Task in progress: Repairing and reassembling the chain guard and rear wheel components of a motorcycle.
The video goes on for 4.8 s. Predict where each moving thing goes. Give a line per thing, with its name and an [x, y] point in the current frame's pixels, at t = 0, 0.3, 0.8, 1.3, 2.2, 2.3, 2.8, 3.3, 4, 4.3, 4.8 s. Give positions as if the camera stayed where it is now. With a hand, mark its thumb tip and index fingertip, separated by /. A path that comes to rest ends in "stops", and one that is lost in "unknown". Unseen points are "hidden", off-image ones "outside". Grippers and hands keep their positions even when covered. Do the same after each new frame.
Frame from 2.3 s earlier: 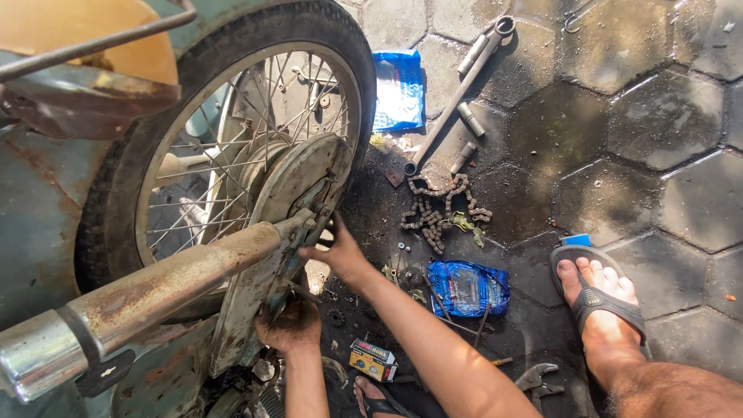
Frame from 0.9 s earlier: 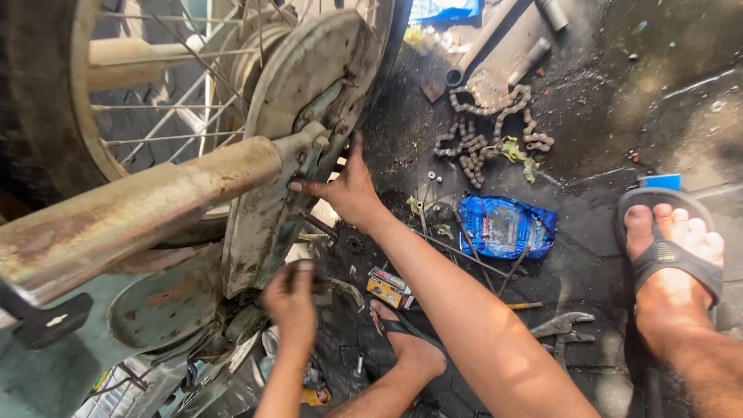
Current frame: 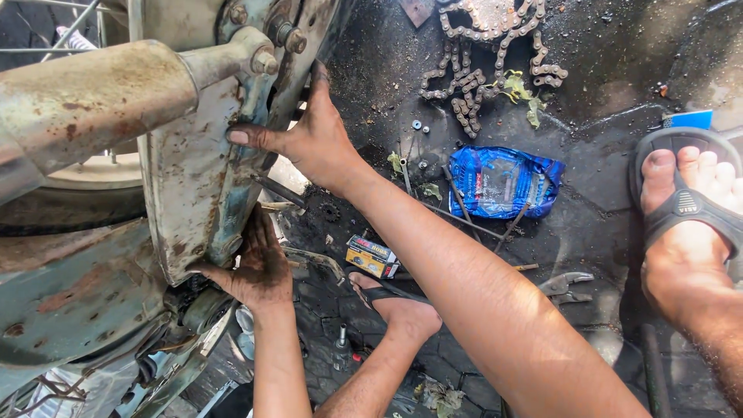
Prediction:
grey metal lower chain guard half: [279, 128] [278, 120] [274, 112] [272, 114] [274, 114] [275, 113] [277, 105] [276, 109] [267, 111] [275, 99] [286, 99]
left hand: [196, 269]/[234, 210] [200, 272]/[237, 211] [188, 267]/[226, 204] [192, 266]/[228, 205] [194, 264]/[225, 212] [194, 266]/[223, 214] [188, 262]/[218, 211] [193, 262]/[227, 206] [251, 254]/[274, 234] [210, 185]/[170, 166] [218, 178]/[175, 126]
right hand: [238, 139]/[294, 51] [236, 143]/[294, 52] [229, 137]/[312, 48] [229, 138]/[309, 46] [233, 141]/[311, 52] [233, 143]/[305, 52] [228, 135]/[307, 47] [231, 137]/[309, 45] [225, 136]/[300, 41] [232, 129]/[310, 40] [259, 119]/[295, 67]

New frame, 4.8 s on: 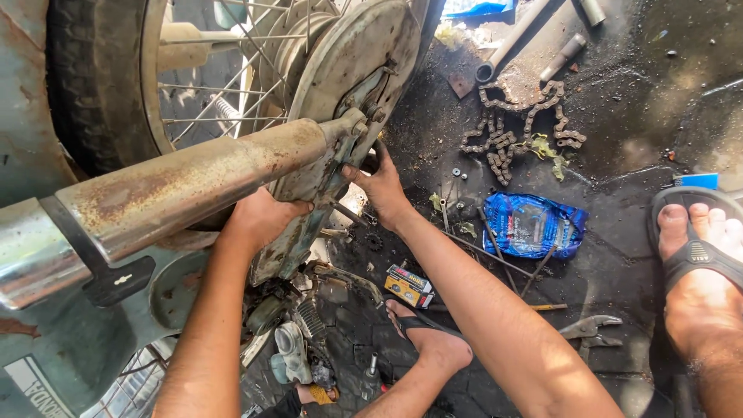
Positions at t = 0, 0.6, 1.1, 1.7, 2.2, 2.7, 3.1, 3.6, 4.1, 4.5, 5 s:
grey metal lower chain guard half: [360, 157] [375, 144] [462, 135] [477, 174] [476, 188] [476, 184] [463, 194] [464, 201] [465, 202] [469, 197] [457, 128]
right hand: [343, 170]/[366, 134] [356, 156]/[377, 141] [448, 161]/[450, 145] [540, 162]/[465, 126] [533, 159]/[454, 129] [559, 164]/[492, 145] [567, 154]/[500, 141] [508, 144]/[437, 136] [491, 138]/[426, 138] [506, 165]/[424, 147] [434, 136]/[464, 92]

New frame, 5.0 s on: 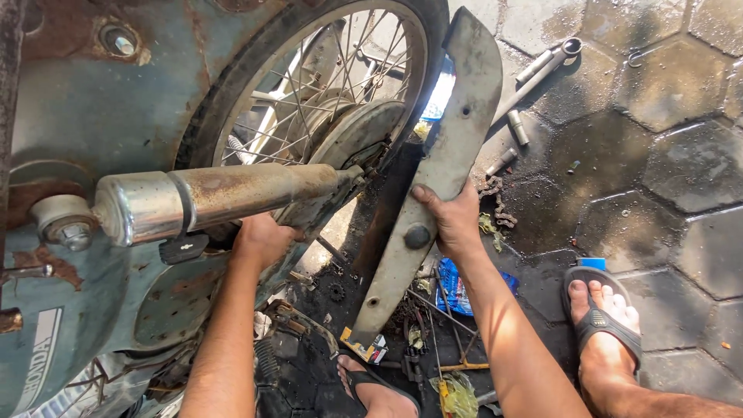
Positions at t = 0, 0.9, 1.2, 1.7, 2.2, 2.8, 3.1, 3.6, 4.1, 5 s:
grey metal lower chain guard half: [432, 188] [435, 194] [439, 191] [468, 195] [415, 226] [416, 232] [419, 231] [422, 229] [382, 208] [357, 202]
right hand: [417, 190]/[437, 166] [435, 176]/[435, 166] [439, 176]/[439, 168] [503, 191]/[455, 186] [425, 213]/[426, 209] [408, 223]/[438, 217] [412, 224]/[434, 219] [416, 223]/[431, 218] [365, 220]/[393, 204] [336, 219]/[357, 198]

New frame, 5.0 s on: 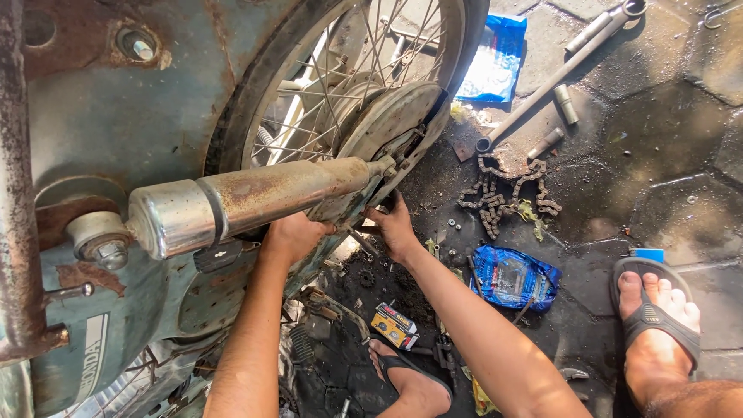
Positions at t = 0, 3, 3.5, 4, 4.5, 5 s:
grey metal lower chain guard half: [385, 189] [360, 201] [361, 202] [360, 206] [363, 196] [371, 191]
right hand: [364, 208]/[385, 184] [347, 209]/[369, 176] [350, 214]/[365, 189] [350, 214]/[363, 193] [355, 206]/[366, 190] [356, 203]/[372, 179]

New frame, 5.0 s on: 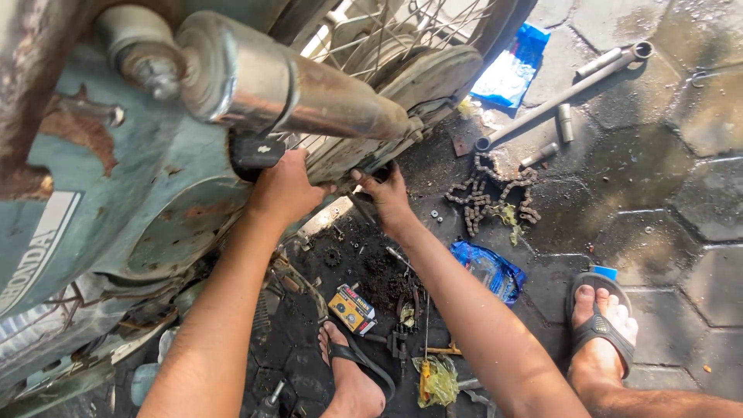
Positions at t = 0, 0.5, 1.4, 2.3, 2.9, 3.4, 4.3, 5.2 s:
left hand: [331, 187]/[308, 162] [355, 181]/[337, 134] [355, 176]/[336, 148] [347, 151]/[338, 139] [338, 116]/[345, 123] [350, 157]/[351, 136] [365, 154]/[356, 129] [293, 236]/[312, 213]
right hand: [355, 174]/[373, 155] [354, 176]/[379, 156] [356, 171]/[381, 142] stops

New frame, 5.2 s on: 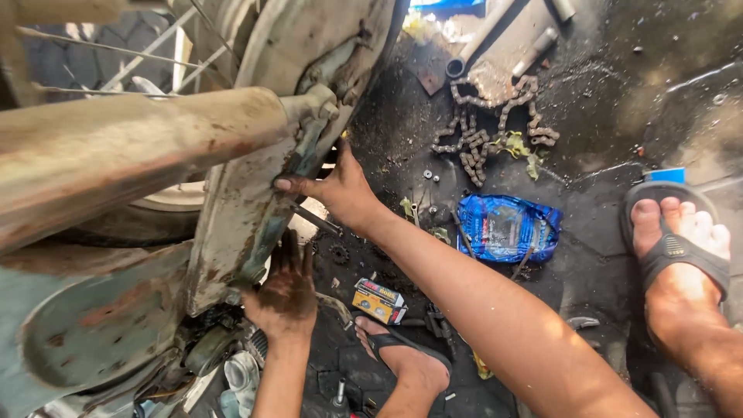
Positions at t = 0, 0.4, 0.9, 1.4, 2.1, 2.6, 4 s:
left hand: [236, 288]/[270, 236] [247, 281]/[266, 236] [245, 276]/[267, 236] [244, 275]/[261, 234] [239, 278]/[271, 232] [290, 260]/[260, 248] [280, 274]/[289, 237]
right hand: [282, 184]/[311, 130] [294, 186]/[318, 134] [292, 189]/[319, 133] [291, 188]/[320, 134] [289, 187]/[320, 131] [289, 192]/[319, 136] [298, 190]/[323, 137]

